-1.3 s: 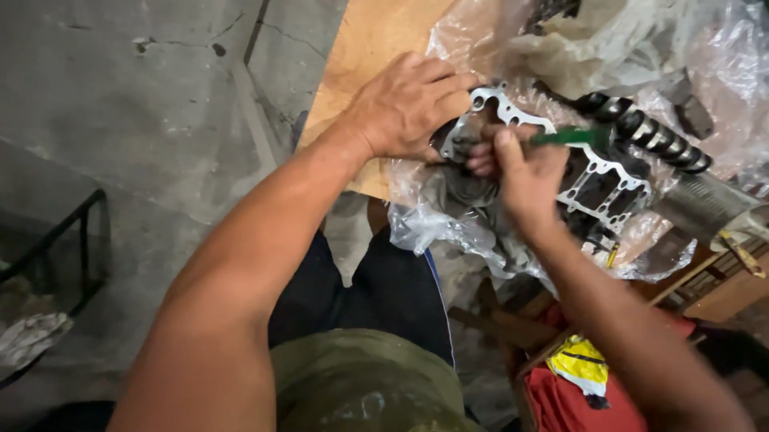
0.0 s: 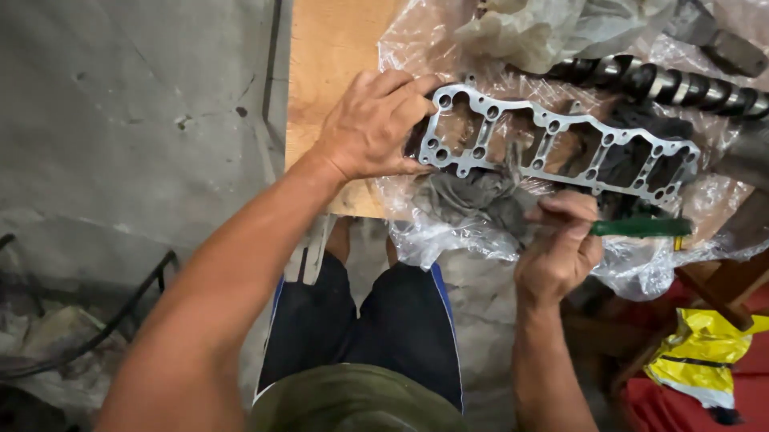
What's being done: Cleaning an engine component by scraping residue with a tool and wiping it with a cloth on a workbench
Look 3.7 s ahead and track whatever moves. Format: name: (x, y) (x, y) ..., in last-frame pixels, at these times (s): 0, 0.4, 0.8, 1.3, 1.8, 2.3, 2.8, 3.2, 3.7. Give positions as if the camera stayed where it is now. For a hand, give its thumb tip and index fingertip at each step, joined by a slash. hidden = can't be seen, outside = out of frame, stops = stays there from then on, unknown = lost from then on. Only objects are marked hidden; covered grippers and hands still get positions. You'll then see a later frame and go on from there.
green-handled screwdriver: (607, 227) (513, 192) (488, 181) (468, 156) (506, 136) (503, 108) (434, 177) (450, 226) (511, 204)
left hand: (422, 178)/(431, 105) (421, 176)/(434, 105) (424, 177)/(431, 100) (423, 174)/(435, 105) (418, 180)/(427, 112) (417, 180)/(429, 111) (416, 179)/(429, 114) (417, 184)/(432, 107) (427, 178)/(421, 117)
right hand: (579, 219)/(546, 209) (471, 169)/(467, 163) (445, 164)/(440, 158) (435, 154)/(438, 148) (458, 135)/(459, 144) (451, 126)/(450, 136) (441, 167)/(430, 164) (434, 195)/(424, 177) (463, 171)/(458, 161)

